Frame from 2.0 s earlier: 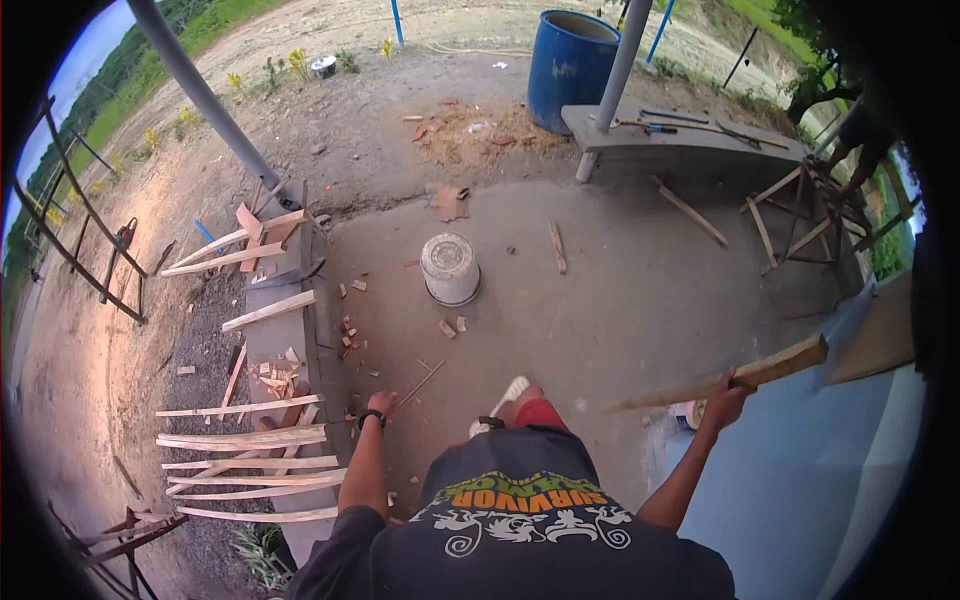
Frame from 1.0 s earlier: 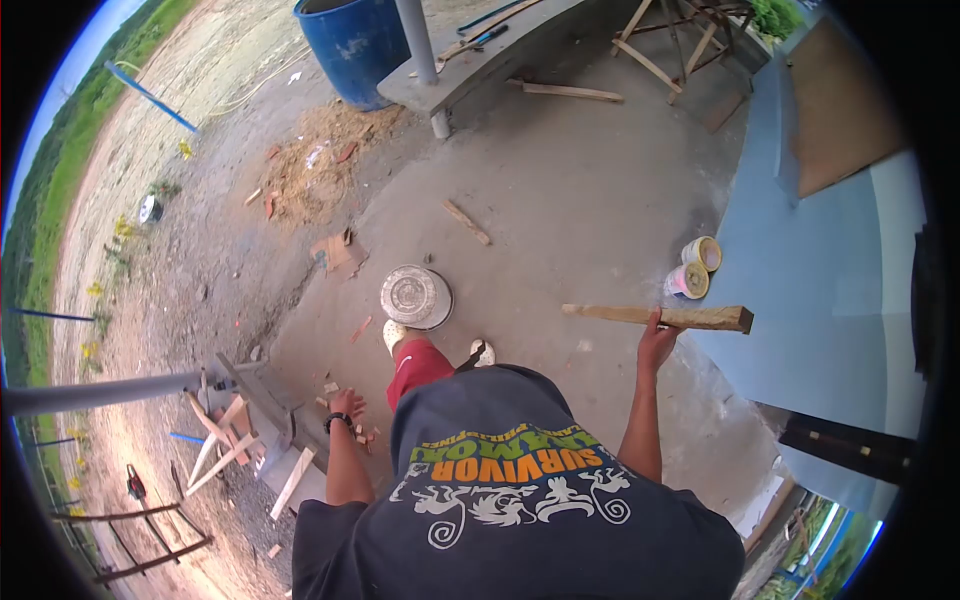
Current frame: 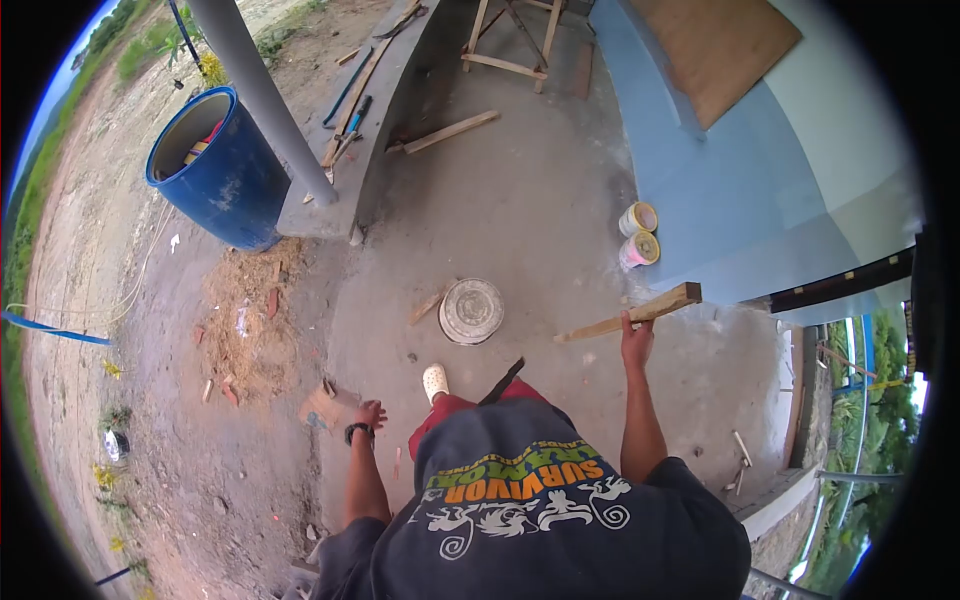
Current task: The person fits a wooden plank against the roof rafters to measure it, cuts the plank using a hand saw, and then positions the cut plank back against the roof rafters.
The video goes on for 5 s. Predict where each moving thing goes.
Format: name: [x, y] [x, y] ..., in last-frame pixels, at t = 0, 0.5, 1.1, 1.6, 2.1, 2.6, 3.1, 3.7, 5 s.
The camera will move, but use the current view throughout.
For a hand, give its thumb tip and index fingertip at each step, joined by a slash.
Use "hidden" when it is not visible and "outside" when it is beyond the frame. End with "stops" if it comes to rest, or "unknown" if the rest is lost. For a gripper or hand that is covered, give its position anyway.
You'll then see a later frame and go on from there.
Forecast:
long brown wooden plank: [633, 315] [655, 283] [703, 223] [704, 233] [667, 244] stops
pale wooden plank with notched end: [449, 132] [449, 132] [449, 132] [449, 132] [449, 132] [443, 137] [480, 113] [524, 111] [496, 266]
left hand: [377, 400]/[378, 399] [391, 286]/[399, 282] [466, 180]/[466, 187] [448, 152]/[443, 159] [457, 140]/[446, 141] [437, 144]/[432, 136] [478, 101]/[480, 109] [529, 100]/[533, 107] [485, 202]/[514, 215]
right hand: [625, 312]/[640, 309] [653, 268]/[677, 274] [730, 194]/[736, 209] [732, 206]/[736, 222] [667, 250]/[673, 255] [537, 201]/[538, 208] [526, 187]/[524, 196] [529, 148]/[525, 157] [496, 285]/[496, 276]

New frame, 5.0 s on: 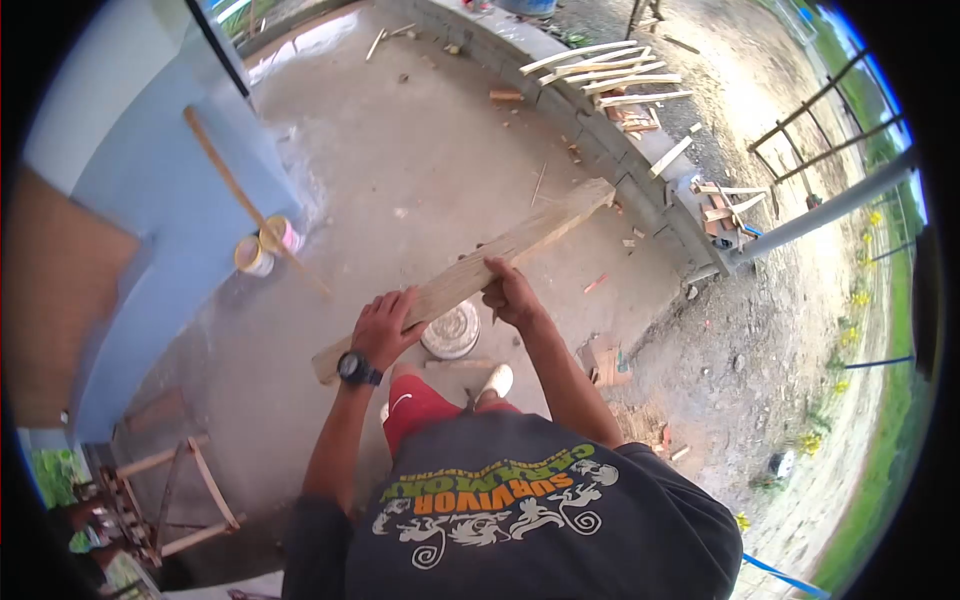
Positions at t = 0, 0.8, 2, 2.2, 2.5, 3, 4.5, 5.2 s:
pale wooden plank with notched end: [465, 277] outside hidden hidden hidden hidden hidden hidden
left hand: [422, 329]/[416, 293] outside unknown
right hand: [490, 257]/[478, 266] outside unknown

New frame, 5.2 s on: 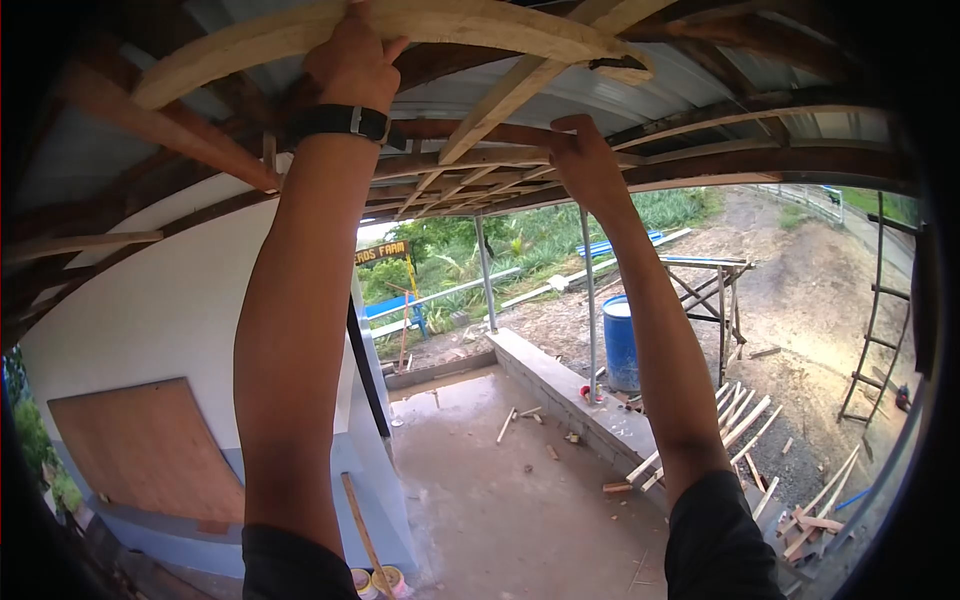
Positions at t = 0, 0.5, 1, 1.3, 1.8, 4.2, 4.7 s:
pale wooden plank with notched end: [398, 18] [374, 9] [391, 6] [395, 2] [417, 6] [470, 22] [409, 5]
left hand: outside/[366, 8] outside/[334, 3] outside/[329, 12] outside outside/[342, 4] outside/[349, 9] outside/[330, 9]
right hand: [554, 136]/[559, 123] [578, 138]/[564, 124] [576, 150]/[561, 133] [576, 147]/[566, 136] [624, 102]/[606, 85] outside outside

